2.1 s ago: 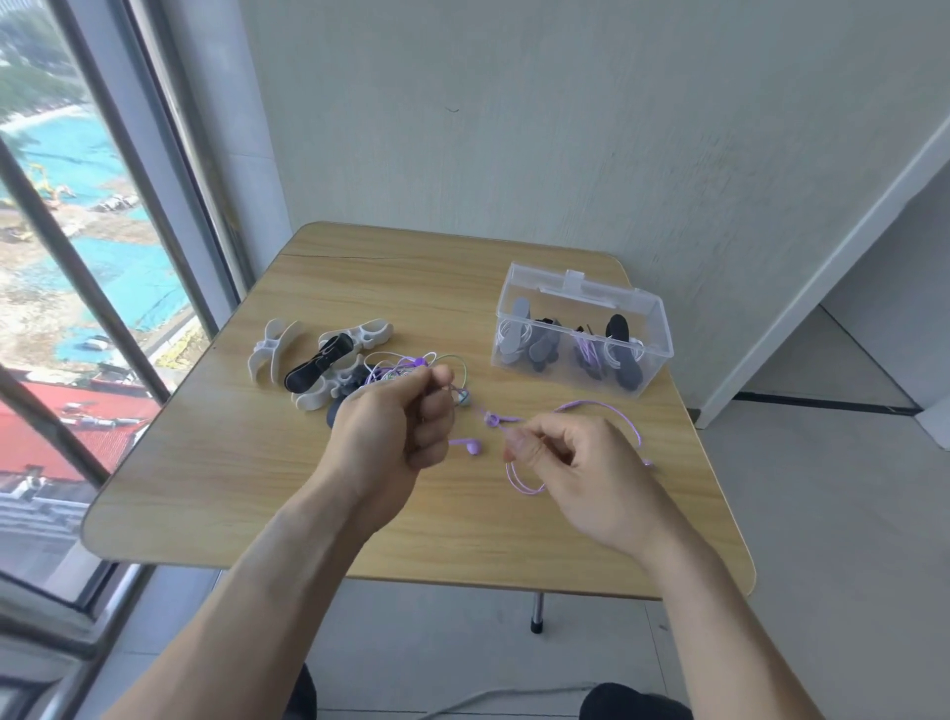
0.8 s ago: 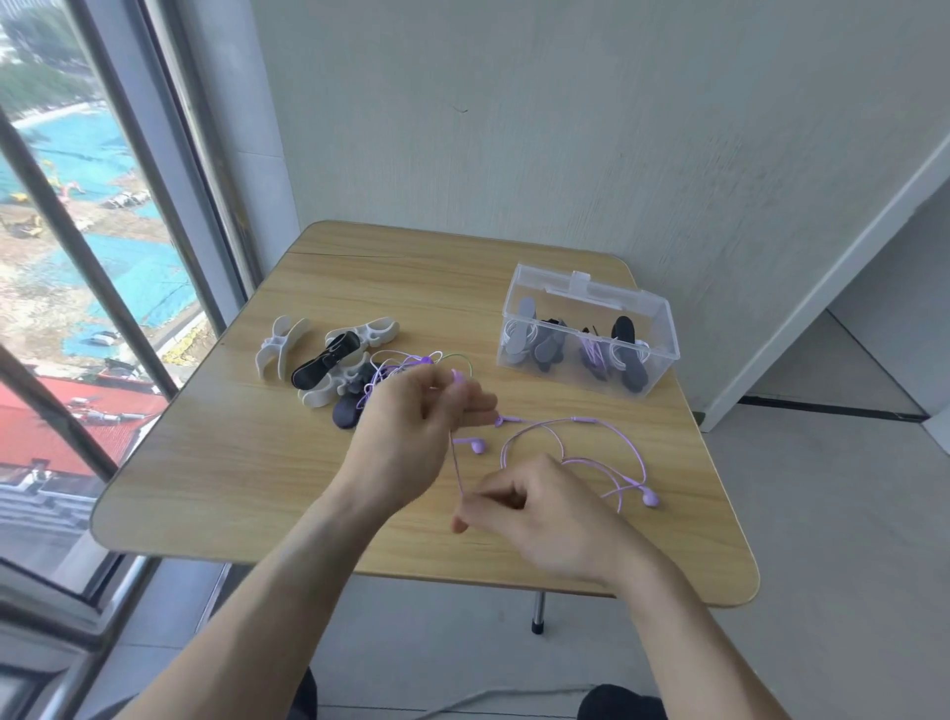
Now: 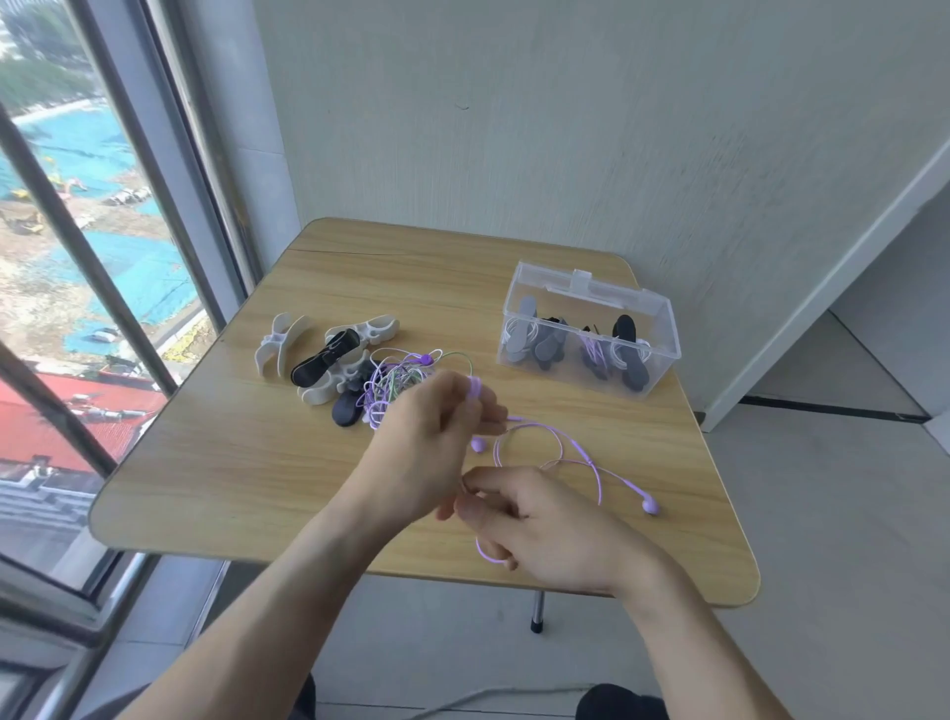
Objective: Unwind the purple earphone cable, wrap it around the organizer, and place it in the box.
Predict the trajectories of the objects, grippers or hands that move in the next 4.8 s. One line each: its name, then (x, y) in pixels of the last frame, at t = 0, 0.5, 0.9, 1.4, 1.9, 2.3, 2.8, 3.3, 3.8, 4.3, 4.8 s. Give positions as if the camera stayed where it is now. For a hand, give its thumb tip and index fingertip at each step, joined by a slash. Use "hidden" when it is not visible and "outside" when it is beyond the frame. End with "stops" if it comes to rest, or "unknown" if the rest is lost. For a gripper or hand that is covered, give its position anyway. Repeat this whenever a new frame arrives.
light purple earphones: (527, 445) (494, 440) (506, 426) (496, 445) (465, 393) (525, 436) (501, 460) (447, 371) (491, 422) (475, 388) (467, 385)
left hand: (476, 396)/(488, 419) (460, 392)/(436, 412) (481, 399)/(489, 428) (457, 387)/(421, 409) (463, 429)/(490, 397) (512, 422)/(511, 450) (486, 411)/(462, 441) (455, 378)/(474, 391) (477, 363)/(456, 416) (494, 390)/(499, 423) (457, 347)/(495, 373)
right hand: (455, 494)/(449, 527) (547, 427)/(554, 470) (454, 476)/(451, 517) (553, 450)/(558, 474) (492, 444)/(473, 480) (565, 398)/(549, 436) (532, 402)/(534, 422) (463, 473)/(454, 515) (561, 425)/(569, 463) (492, 495)/(491, 535) (525, 460)/(526, 500)

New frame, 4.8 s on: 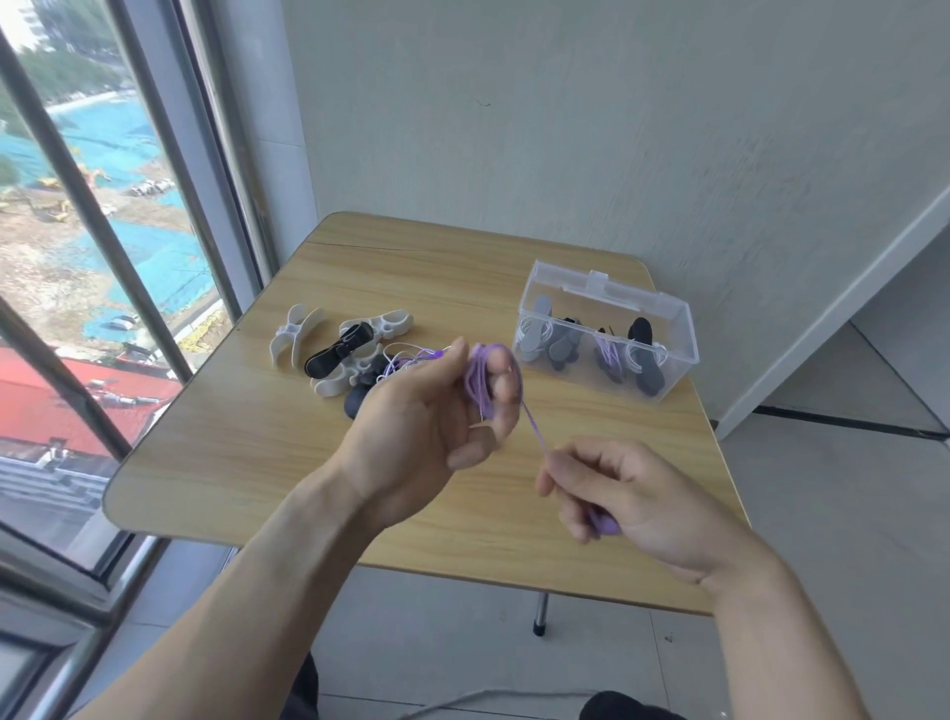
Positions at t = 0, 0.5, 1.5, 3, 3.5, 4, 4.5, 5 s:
light purple earphones: (482, 382) (510, 471) (489, 438) (494, 402) (544, 393) (515, 415) (484, 412) (509, 415)
white cable organizer clip: (292, 334) (292, 334) (292, 334) (388, 306) (488, 371) (490, 393) (481, 397) (510, 400)
left hand: (474, 343)/(512, 370) (516, 426)/(490, 480) (460, 409)/(456, 437) (380, 333)/(370, 285) (433, 393)/(478, 350) (460, 436)/(504, 388) (506, 400)/(504, 394) (532, 404)/(531, 373)
right hand: (539, 460)/(538, 500) (522, 465)/(498, 484) (475, 423)/(470, 436) (524, 386)/(510, 425) (570, 383)/(548, 425) (529, 411)/(515, 445) (494, 419)/(485, 456) (506, 405)/(496, 437)

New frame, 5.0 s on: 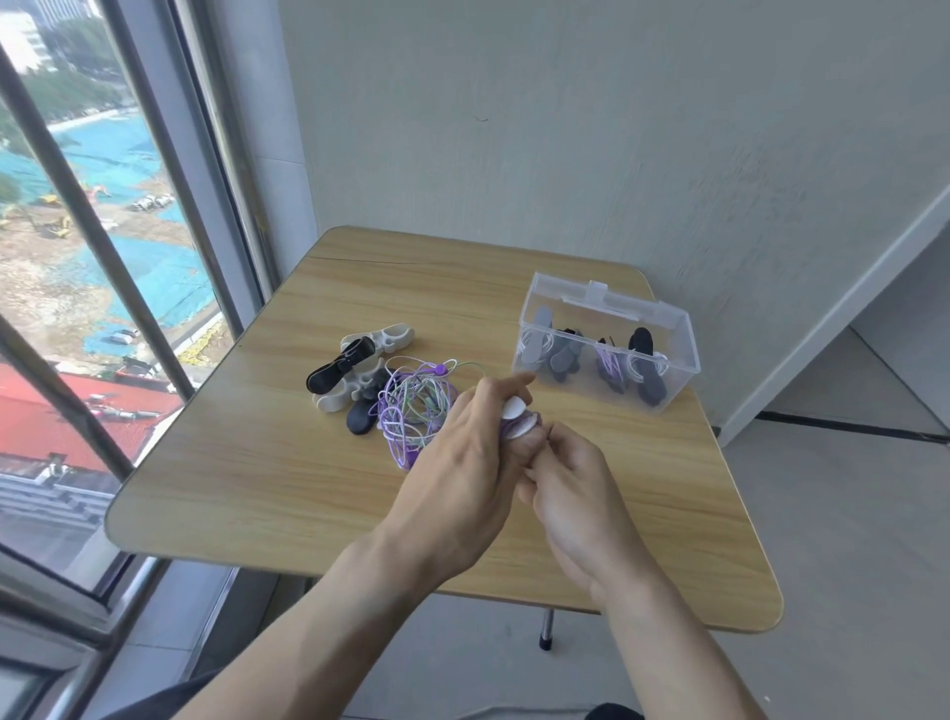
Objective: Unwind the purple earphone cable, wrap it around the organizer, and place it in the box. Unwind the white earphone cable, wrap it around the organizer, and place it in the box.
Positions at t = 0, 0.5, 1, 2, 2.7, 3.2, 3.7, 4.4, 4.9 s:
light purple earphones: (512, 429) (535, 422) (522, 444) (514, 468) (538, 456) (534, 434) (570, 427) (605, 352) (609, 349)
white cable organizer clip: (514, 416) (506, 395) (482, 406) (511, 469) (531, 456) (529, 422) (569, 418) (587, 342) (582, 339)
left hand: (535, 419)/(533, 387) (503, 435)/(500, 414) (490, 444)/(512, 406) (508, 436)/(501, 487) (525, 422)/(542, 465) (500, 398)/(526, 418) (554, 443)/(552, 393) (490, 399)/(503, 408) (428, 391)/(405, 344)
right hand: (509, 419)/(500, 451) (534, 431)/(533, 427) (520, 450)/(526, 451) (547, 440)/(515, 409) (539, 406)/(515, 414) (562, 396)/(514, 411) (610, 377)/(586, 409) (604, 319)/(609, 325) (587, 307)/(579, 304)

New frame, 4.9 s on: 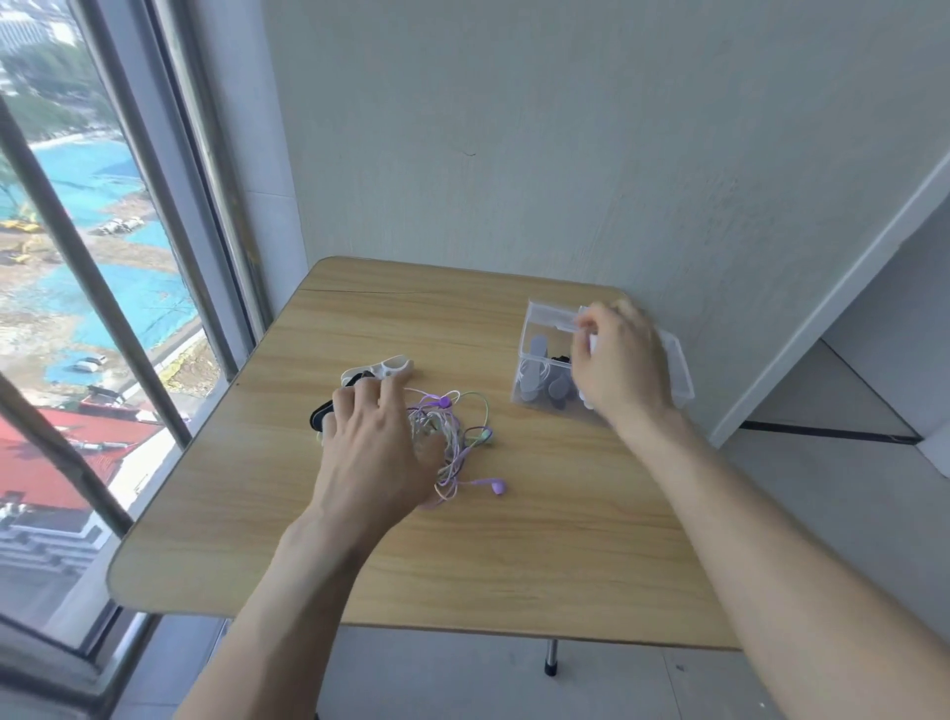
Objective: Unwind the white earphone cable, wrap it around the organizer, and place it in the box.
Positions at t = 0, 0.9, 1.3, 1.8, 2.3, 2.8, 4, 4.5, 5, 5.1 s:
white cable organizer clip: (586, 371) (622, 379) stops
tangled bunch of earphones: (441, 442) (460, 471) (461, 436) (515, 448) (491, 456) (475, 482) (462, 459) (445, 464) (461, 476) (432, 488)
white earphones: hidden hidden hidden hidden hidden (483, 579) (521, 535) (523, 485) (594, 426) (598, 431)
left hand: (436, 426)/(410, 379) (439, 434)/(457, 431) (390, 404)/(402, 403) (578, 464)/(567, 407) (472, 376)/(476, 386) (482, 389)/(470, 415) (440, 385)/(441, 402) (420, 399)/(406, 384) (480, 442)/(478, 452) (459, 426)/(458, 434)
right hand: (585, 337)/(577, 333) (516, 491)/(529, 455) (638, 417)/(619, 425) (605, 381)/(587, 388) (614, 453)/(626, 427) (684, 385)/(623, 427) (541, 455)/(561, 440) (565, 448)/(557, 454) (679, 366)/(667, 383) (713, 360)/(690, 393)

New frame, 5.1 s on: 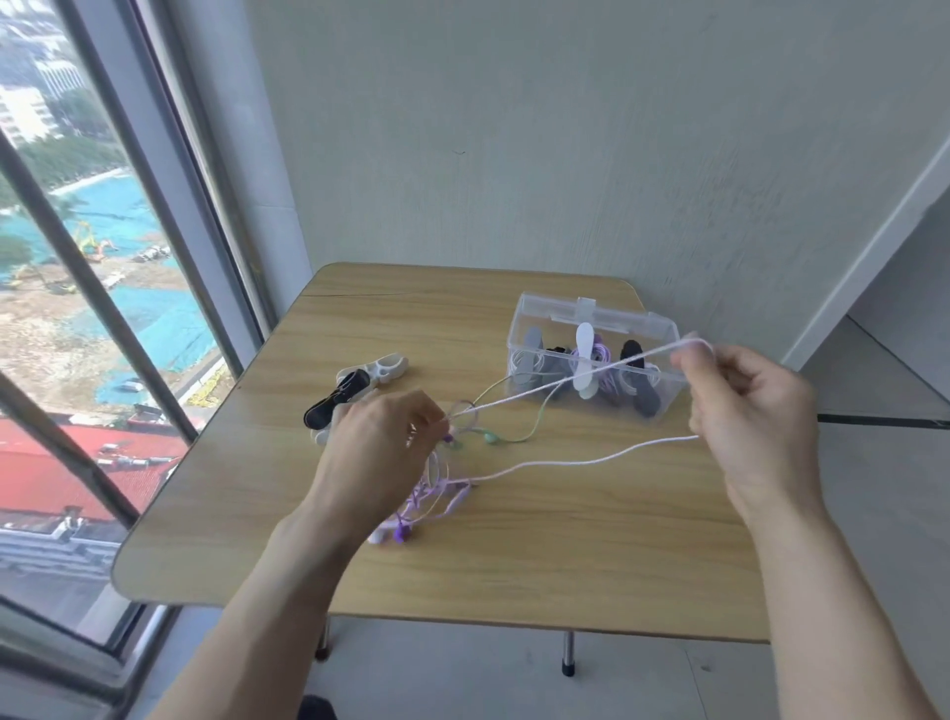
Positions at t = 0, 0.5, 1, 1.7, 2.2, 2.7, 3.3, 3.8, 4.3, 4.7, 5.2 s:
tangled bunch of earphones: (426, 482) (441, 453) (401, 539) (417, 542) (438, 536) (464, 506) (488, 501) (496, 475) (495, 465) (505, 479) (511, 484)
white earphones: (579, 416) (575, 417) (568, 499) (609, 464) (565, 537) (561, 534) (563, 534) (575, 492) (582, 464) (581, 478) (590, 465)
left hand: (443, 418)/(441, 425) (395, 358)/(397, 377) (459, 408)/(455, 424) (466, 460)/(458, 466) (488, 449)/(479, 459) (487, 435)/(494, 441) (469, 422)/(476, 445) (465, 415)/(472, 433) (474, 448)/(459, 459) (493, 451)/(515, 421) (525, 474)/(519, 464)
right hand: (692, 338)/(671, 373) (690, 373)/(719, 403) (594, 434)/(602, 362) (694, 353)/(670, 369) (501, 452)/(498, 421) (526, 409)/(527, 425) (537, 395)/(531, 410) (561, 376)/(551, 387) (613, 346)/(593, 360) (600, 356)/(568, 368) (626, 348)/(612, 365)

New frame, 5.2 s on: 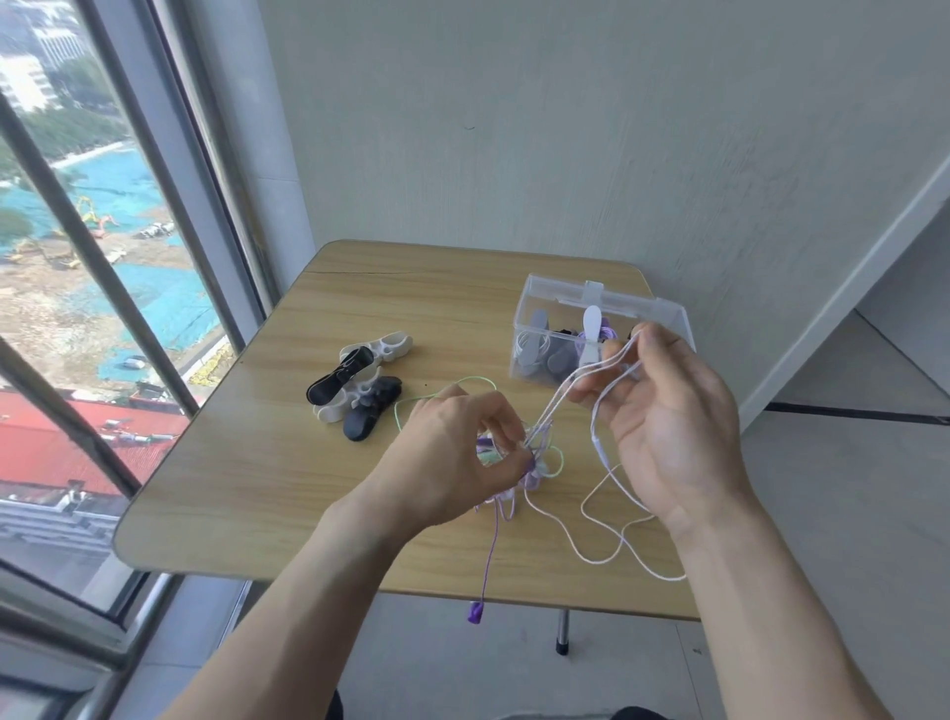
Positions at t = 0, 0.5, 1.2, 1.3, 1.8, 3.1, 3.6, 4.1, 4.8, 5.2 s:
tangled bunch of earphones: (515, 463) (507, 475) (481, 495) (482, 493) (485, 486) (476, 476) (487, 472) (485, 475) (495, 464) (490, 445)
white earphones: (597, 445) (578, 512) (567, 525) (567, 526) (567, 519) (616, 513) (620, 508) (604, 515) (637, 502) (635, 501)
left hand: (530, 453)/(524, 443) (499, 427)/(504, 433) (482, 439)/(484, 445) (483, 433)/(482, 440) (503, 434)/(498, 449) (511, 462)/(496, 440) (504, 472)/(506, 447) (518, 472)/(508, 457) (497, 476)/(495, 427) (476, 430)/(472, 422)
right hand: (638, 327)/(624, 344) (503, 432)/(510, 409) (481, 489)/(501, 473) (480, 494)/(497, 467) (498, 467)/(514, 454) (598, 442)/(587, 444) (560, 402)/(553, 421) (544, 409)/(525, 420) (661, 355)/(643, 357) (640, 404)/(640, 405)

